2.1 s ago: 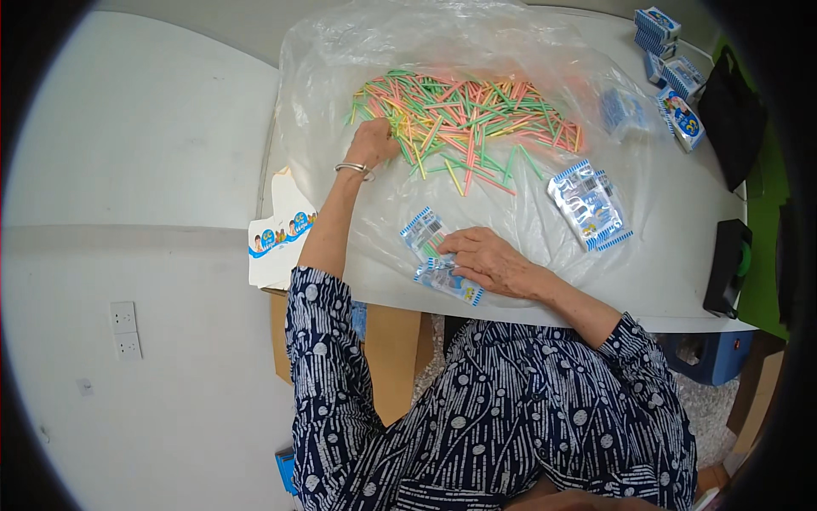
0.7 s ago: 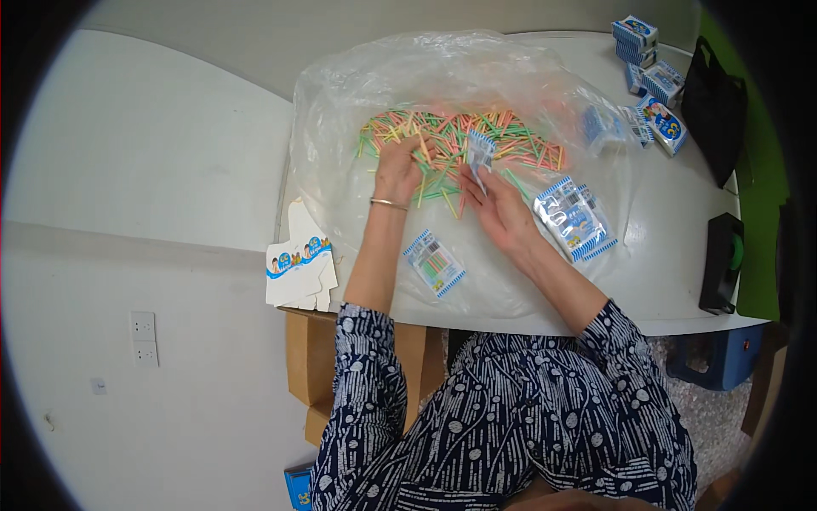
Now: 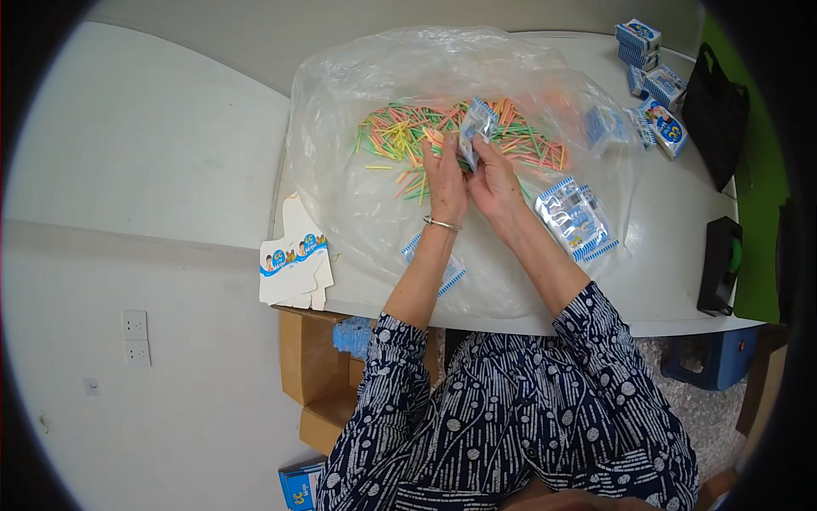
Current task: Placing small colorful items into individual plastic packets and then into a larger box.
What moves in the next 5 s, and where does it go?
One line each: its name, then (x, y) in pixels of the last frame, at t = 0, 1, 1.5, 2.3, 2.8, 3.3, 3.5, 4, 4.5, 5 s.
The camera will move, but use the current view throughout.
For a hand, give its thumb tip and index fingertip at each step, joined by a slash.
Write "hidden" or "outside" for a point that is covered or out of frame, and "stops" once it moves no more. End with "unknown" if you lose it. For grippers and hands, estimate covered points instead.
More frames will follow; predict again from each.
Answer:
blue-striped clear plastic packet: (476, 130) (480, 197) (479, 194) (476, 189) (473, 188) (469, 201) (469, 207) (470, 215) (476, 219) (428, 265)
bunch of colorful sticks: (437, 141) (438, 154) (454, 155) (479, 195) (477, 193) (475, 207) (471, 214) (473, 220) (477, 223) (428, 270)
left hand: (446, 134)/(450, 132) (432, 127)/(463, 138) (423, 133)/(444, 126) (469, 175)/(468, 144) (473, 179)/(464, 148) (467, 190)/(455, 148) (457, 173)/(460, 158) (441, 160)/(441, 149) (480, 208)/(476, 198) (424, 242)/(420, 217)
right hand: (477, 135)/(469, 131) (486, 196)/(484, 207) (488, 189)/(483, 198) (491, 184)/(477, 186) (476, 205)/(469, 203) (478, 212)/(475, 212) (478, 220)/(474, 219) (481, 228)/(478, 226) (484, 232)/(479, 230) (574, 206)/(586, 193)

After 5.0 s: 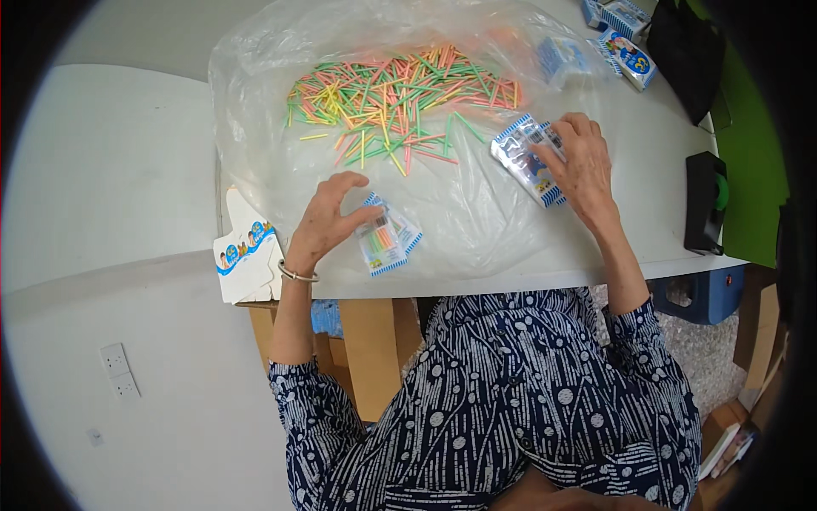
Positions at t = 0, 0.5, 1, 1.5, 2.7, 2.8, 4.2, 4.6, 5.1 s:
blue-striped clear plastic packet: (527, 157) (528, 158) (491, 188) (436, 235) (428, 270) (428, 270) (427, 276) (428, 272) (418, 96)
bunch of colorful sticks: hidden hidden hidden hidden hidden hidden hidden (331, 79) (346, 89)
left hand: (372, 210)/(363, 183) (495, 147)/(482, 118) (472, 164)/(469, 158) (388, 148)/(349, 136) (346, 120)/(342, 108) (360, 121)/(353, 105) (358, 116)/(361, 79) (349, 97)/(351, 77) (338, 73)/(355, 73)
right hand: (540, 148)/(552, 131) (547, 141)/(551, 129) (494, 173)/(497, 175) (443, 221)/(451, 222) (429, 268)/(434, 260) (430, 268)/(435, 261) (431, 274)/(433, 266) (429, 261)/(433, 256) (422, 102)/(410, 108)

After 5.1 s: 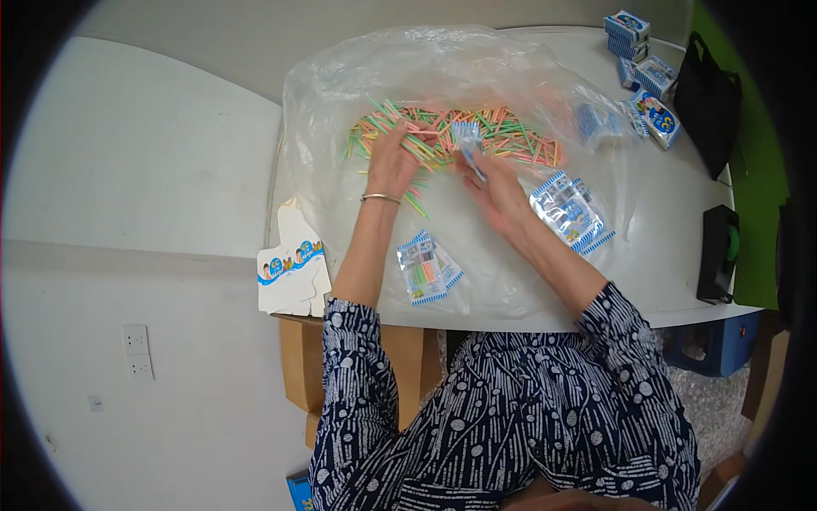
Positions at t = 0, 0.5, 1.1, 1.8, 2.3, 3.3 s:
blue-striped clear plastic packet: (468, 148) (466, 137) (452, 137) (474, 189) (482, 191) (475, 203)
bunch of colorful sticks: (408, 134) (434, 146) (415, 143) (415, 138) (433, 150) (476, 210)
left hand: (403, 119)/(417, 122) (445, 136)/(442, 132) (406, 124)/(424, 123) (410, 112)/(431, 116) (431, 131)/(456, 135) (470, 180)/(470, 155)
right hand: (472, 154)/(462, 158) (466, 136)/(453, 132) (460, 134)/(453, 134) (482, 188)/(479, 196) (486, 190)/(479, 195) (477, 206)/(472, 209)

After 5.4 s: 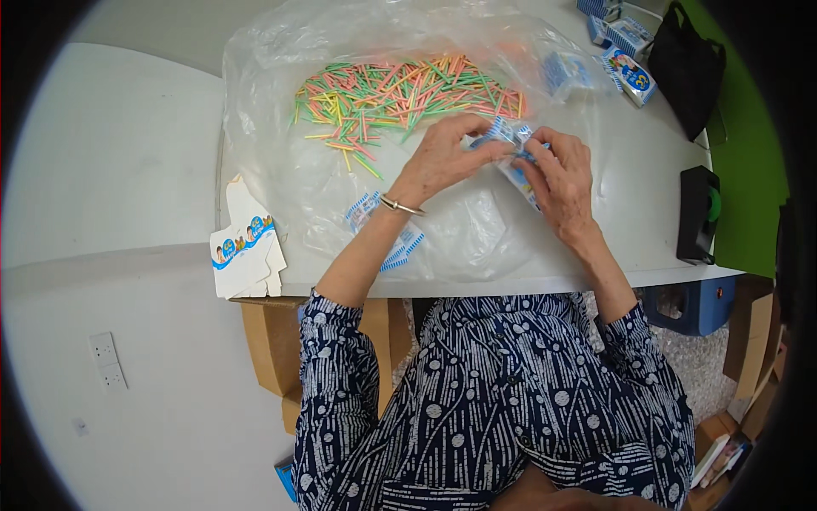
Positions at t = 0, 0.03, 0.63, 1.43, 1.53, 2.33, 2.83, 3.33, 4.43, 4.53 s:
blue-striped clear plastic packet: (513, 156) (507, 158) (472, 188) (443, 213) (439, 218) (439, 216) (461, 145) (448, 93) (450, 158) (449, 159)
bunch of colorful sticks: hidden hidden hidden hidden hidden hidden (373, 84) (412, 106) (398, 107) (403, 115)
left hand: (501, 149)/(495, 135) (505, 149)/(501, 142) (452, 165)/(452, 158) (427, 102)/(400, 79) (430, 100)/(394, 74) (400, 80)/(393, 59) (381, 71)/(393, 82) (407, 81)/(415, 85) (381, 68)/(411, 84) (384, 75)/(415, 91)
right hand: (528, 164)/(532, 144) (524, 166)/(527, 145) (477, 176)/(481, 174) (453, 204)/(467, 207) (447, 208)/(460, 209) (444, 207)/(458, 208) (465, 141)/(450, 146) (446, 90)/(427, 85) (456, 150)/(445, 162) (454, 154)/(443, 164)

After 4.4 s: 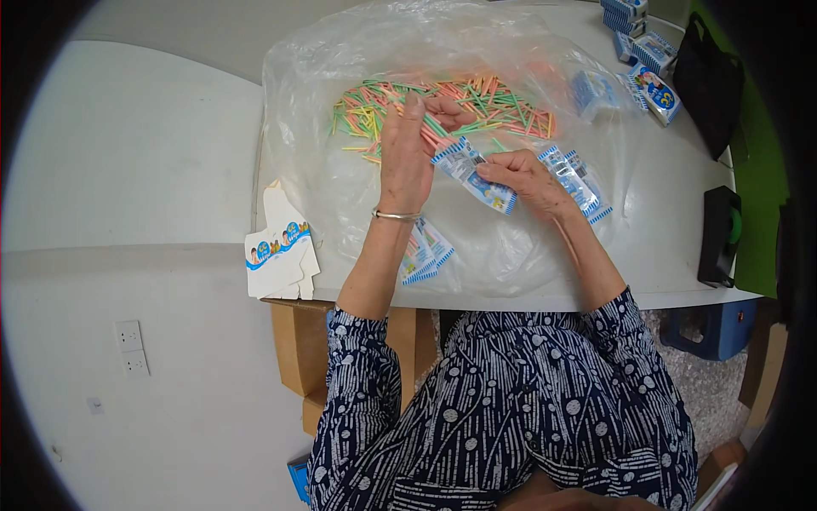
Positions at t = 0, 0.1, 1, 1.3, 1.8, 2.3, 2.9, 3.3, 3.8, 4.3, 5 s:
blue-striped clear plastic packet: (476, 176) (475, 178) (496, 151) (504, 146) (485, 159) (473, 170) (475, 178) (478, 176) (476, 176) (479, 171) (481, 168)
bunch of colorful sticks: (429, 128) (433, 136) (497, 156) (504, 154) (488, 166) (477, 177) (475, 184) (477, 183) (477, 181) (480, 178) (483, 175)
small bunch of yellow and green sticks: hidden hidden hidden hidden (380, 125) (404, 100) (433, 121) (444, 122) (456, 126) (459, 134) hidden
left hand: (413, 92)/(440, 106) (415, 98)/(445, 113) (374, 151)/(376, 128) (379, 161)/(393, 145) (376, 135)/(372, 129) (399, 88)/(412, 90) (451, 125)/(458, 131) (464, 135)/(466, 134) (483, 165)/(462, 117) (464, 146)/(465, 113) (470, 140)/(465, 112)
right hand: (482, 170)/(472, 180) (480, 173)/(471, 182) (512, 144)/(499, 144) (515, 142)/(501, 141) (498, 151)/(494, 161) (485, 164)/(483, 171) (485, 169)/(476, 177) (485, 166)/(474, 173) (486, 165)/(473, 170) (488, 162)/(473, 160) (489, 158)/(476, 152)

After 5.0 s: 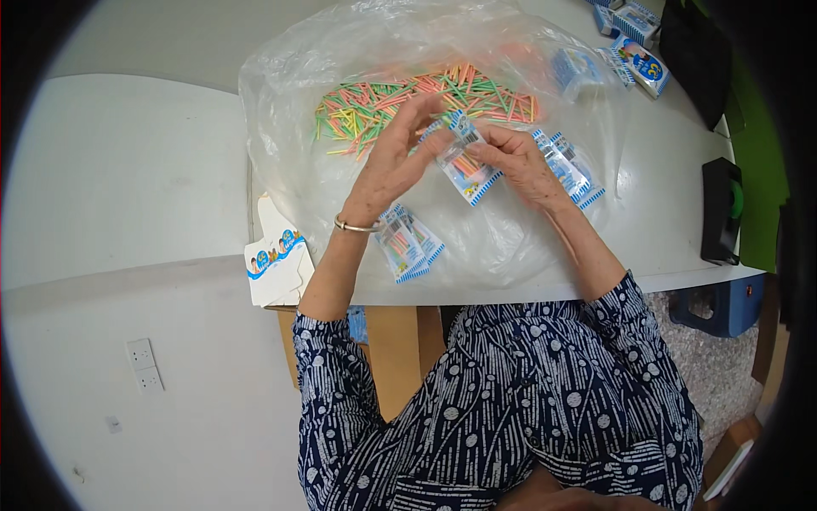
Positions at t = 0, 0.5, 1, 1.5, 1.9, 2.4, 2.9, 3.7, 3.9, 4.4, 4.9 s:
blue-striped clear plastic packet: (463, 158) (453, 162) (454, 177) (455, 174) (449, 175) (452, 176) (448, 177) (448, 191) (452, 199) (454, 201) (452, 194)
bunch of colorful sticks: (466, 166) (453, 172) (456, 187) (454, 184) (448, 184) (449, 187) (448, 186) (447, 199) stops
left hand: (447, 132)/(441, 103) (448, 157)/(440, 120) (447, 158)/(444, 127) (446, 156)/(435, 124) (454, 162)/(438, 127) (454, 168)/(446, 132) (442, 171)/(433, 130) (419, 170)/(422, 170) (427, 186)/(426, 180) (427, 182)/(430, 174) (419, 167)/(422, 159)
right hand: (471, 147)/(458, 143) (465, 175)/(464, 177) (464, 177)/(461, 181) (460, 179)/(462, 183) (456, 189)/(470, 197) (456, 191)/(455, 195) (459, 188)/(455, 191) (459, 199)/(457, 204) (460, 203)/(472, 207) (458, 205)/(482, 205) (459, 203)/(456, 203)

